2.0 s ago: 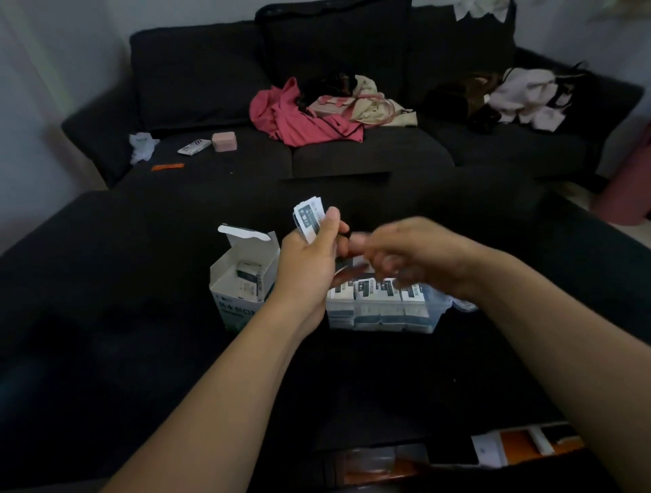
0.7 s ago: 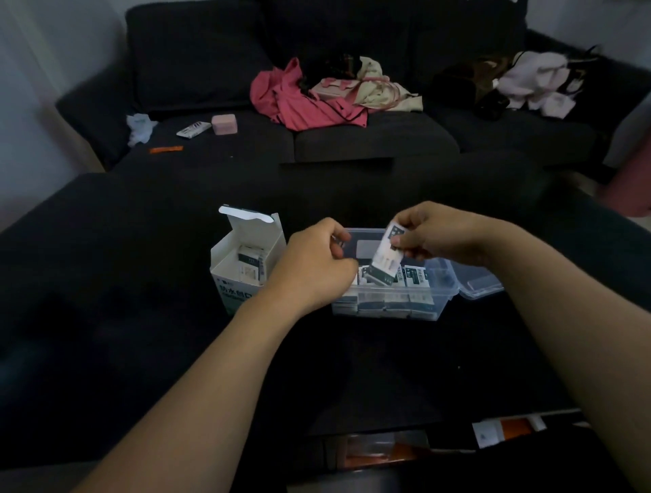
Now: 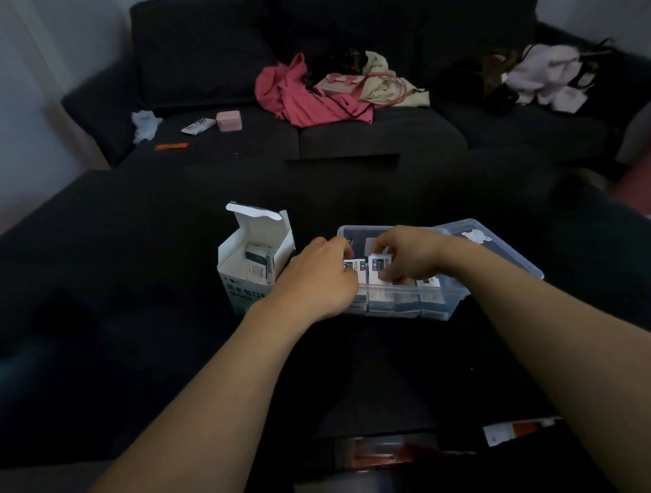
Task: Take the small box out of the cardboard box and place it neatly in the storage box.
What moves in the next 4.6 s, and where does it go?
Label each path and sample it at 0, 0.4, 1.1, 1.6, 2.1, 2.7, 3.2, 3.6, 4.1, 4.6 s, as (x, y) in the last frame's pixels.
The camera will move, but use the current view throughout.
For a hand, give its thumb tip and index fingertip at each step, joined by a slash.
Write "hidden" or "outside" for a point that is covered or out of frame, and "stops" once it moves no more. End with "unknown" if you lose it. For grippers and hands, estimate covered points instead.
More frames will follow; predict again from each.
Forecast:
green and white cardboard box: (254, 270) (254, 270) (254, 270) (267, 287) (261, 292) (256, 281) (260, 277) (264, 274) (257, 262) (257, 262)
stack of white bandage packets: hidden hidden hidden hidden hidden (247, 262) (252, 262) (265, 247) (281, 204) (302, 234)
left hand: (352, 263)/(354, 246) (352, 264)/(354, 245) (293, 203)/(296, 193) (242, 261)/(244, 275) (241, 261)/(240, 277) (218, 247)/(229, 271) (224, 246)/(231, 269) (226, 245)/(231, 268) (214, 200)/(213, 226) (295, 219)/(306, 220)
right hand: (379, 275)/(371, 265) (377, 283)/(372, 271) (327, 205)/(331, 213) (268, 269)/(264, 248) (258, 275)/(253, 267) (262, 258)/(255, 257) (269, 244)/(250, 247) (276, 227)/(266, 225) (300, 181)/(298, 179) (312, 211)/(311, 203)

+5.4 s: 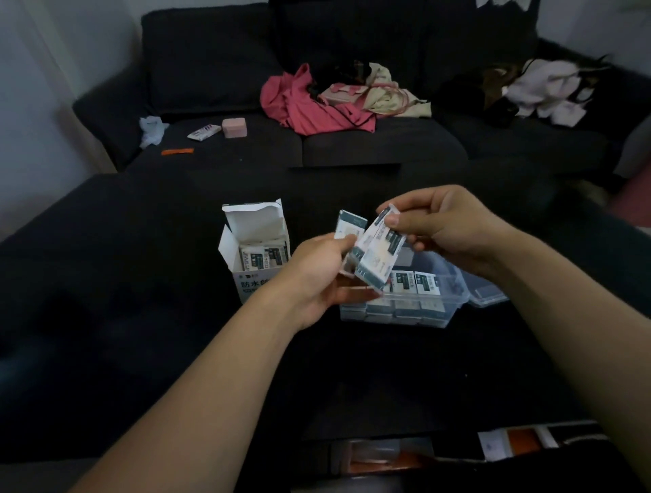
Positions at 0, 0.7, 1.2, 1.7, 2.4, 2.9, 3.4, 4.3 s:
stack of white bandage packets: (372, 247) (358, 235) (382, 234) (409, 272) (403, 279) stops
left hand: (354, 234)/(375, 242) (376, 248)/(385, 259) (409, 246)/(403, 250) (394, 271)/(376, 301) (399, 269)/(377, 308) stops
right hand: (389, 222)/(380, 218) (349, 224)/(338, 211) (390, 218)/(383, 222) (404, 262)/(403, 268) (394, 283)/(395, 271) (392, 286)/(391, 274) (387, 285)/(394, 281) (389, 284)/(394, 270)

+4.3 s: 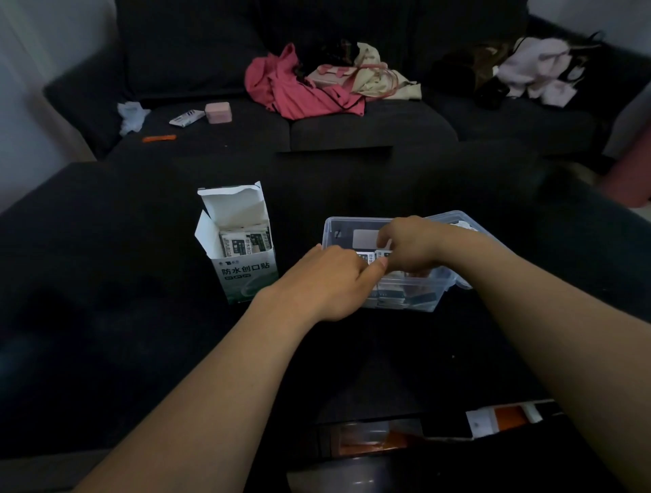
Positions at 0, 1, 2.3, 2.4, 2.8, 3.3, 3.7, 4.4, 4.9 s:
green and white cardboard box: (241, 253) (241, 253) (243, 266) (245, 266) (243, 255) (244, 256) (248, 255) (250, 250) (250, 250)
stack of white bandage packets: hidden hidden hidden hidden hidden (235, 245) (239, 243) (231, 189) (239, 185)
left hand: (387, 254)/(365, 293) (224, 167)/(231, 162) (231, 243)/(234, 241) (231, 242)/(233, 244) (226, 235)/(228, 252) (224, 236)/(225, 251) (227, 235)/(230, 243) (246, 202)/(218, 179) (246, 183)/(266, 188)
right hand: (375, 269)/(380, 255) (294, 209)/(294, 209) (248, 245)/(251, 243) (249, 244)/(249, 243) (247, 238)/(241, 236) (258, 245)/(251, 237) (266, 241)/(256, 234) (271, 163)/(259, 160) (270, 183)/(265, 169)

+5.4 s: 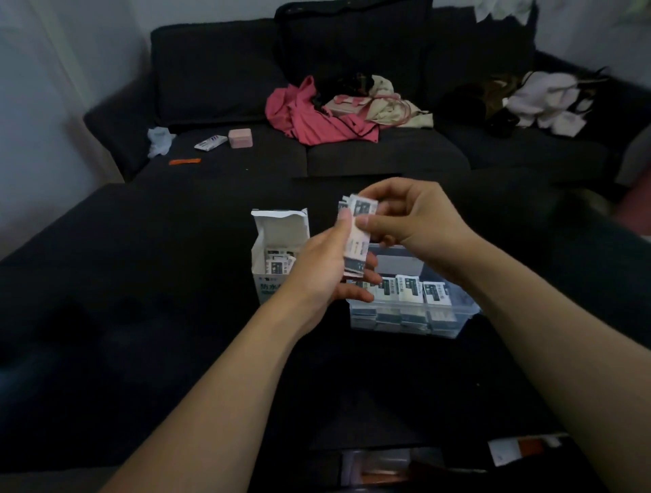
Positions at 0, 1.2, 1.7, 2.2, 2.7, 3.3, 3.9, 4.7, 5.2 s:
green and white cardboard box: (279, 266) (279, 266) (279, 266) (279, 266) (279, 266) (287, 276) stops
stack of white bandage packets: (357, 235) (434, 251) (452, 284) (439, 296) (448, 303) hidden hidden hidden hidden
left hand: (351, 213)/(374, 234) (412, 221)/(429, 252) (453, 321)/(409, 313) (453, 316)/(418, 312) (362, 228)/(371, 223) (265, 255)/(268, 262) (263, 262)/(271, 266) stops
right hand: (361, 220)/(360, 202) (432, 223)/(419, 231) (439, 265)/(439, 276) (441, 298)/(422, 274) (388, 234)/(384, 230) (291, 258)/(288, 248) (292, 266)/(290, 252) (291, 265)/(286, 244) (289, 267)/(283, 258)

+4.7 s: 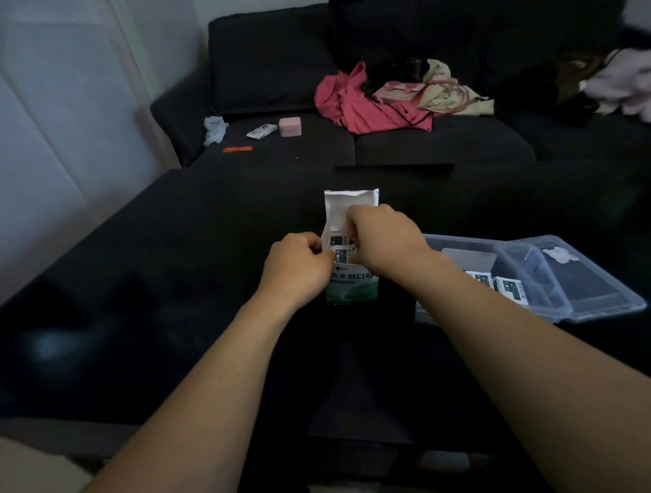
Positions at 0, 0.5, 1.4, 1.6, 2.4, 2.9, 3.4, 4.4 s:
green and white cardboard box: (351, 265) (350, 266) (348, 264) (350, 263) (357, 249) stops
stack of white bandage packets: hidden hidden (336, 250) (347, 237) (398, 248) (451, 237) (517, 248) (508, 294)
left hand: (332, 249)/(338, 253) (329, 248)/(334, 253) (321, 246)/(323, 258) (316, 242)/(320, 264) (394, 222)/(424, 246) (435, 211)/(457, 239) (498, 231)/(482, 245) (523, 328)/(491, 296)
right hand: (354, 253)/(350, 231) (352, 256)/(348, 245) (345, 253)/(346, 245) (349, 222)/(351, 222) (415, 222)/(403, 221) (470, 221)/(444, 212) (533, 215)/(516, 217) (512, 296)/(492, 274)

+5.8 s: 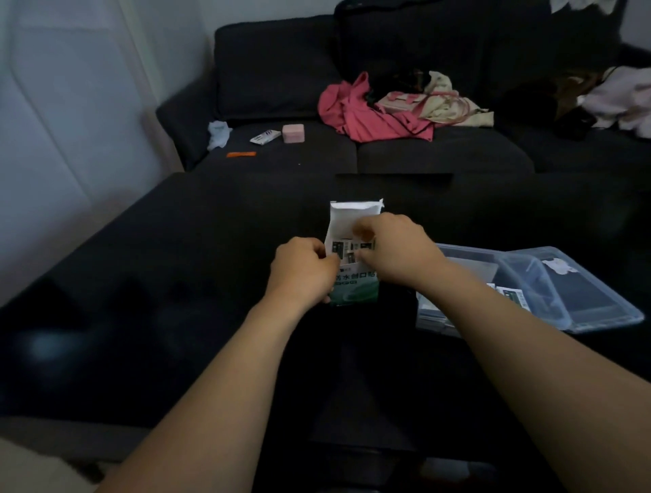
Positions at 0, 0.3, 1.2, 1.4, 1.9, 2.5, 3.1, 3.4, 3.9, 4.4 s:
stack of white bandage packets: hidden (350, 254) (349, 255) (354, 249) (383, 225) (440, 255) (455, 258) (459, 268) (441, 235) (444, 242)
left hand: (333, 255)/(334, 266) (336, 253)/(337, 263) (332, 248)/(335, 256) (332, 250)/(336, 258) (320, 196)/(339, 205) (433, 220)/(461, 251) (476, 236)/(481, 254) (479, 276)/(481, 269) (468, 238)/(447, 236) (460, 249)/(443, 233)
right hand: (357, 251)/(354, 233) (360, 256)/(344, 239) (363, 243)/(357, 246) (373, 226)/(359, 231) (405, 203)/(400, 207) (449, 230)/(442, 218) (462, 233)/(443, 212) (440, 231)/(450, 241) (459, 222)/(436, 216) (451, 230)/(446, 240)

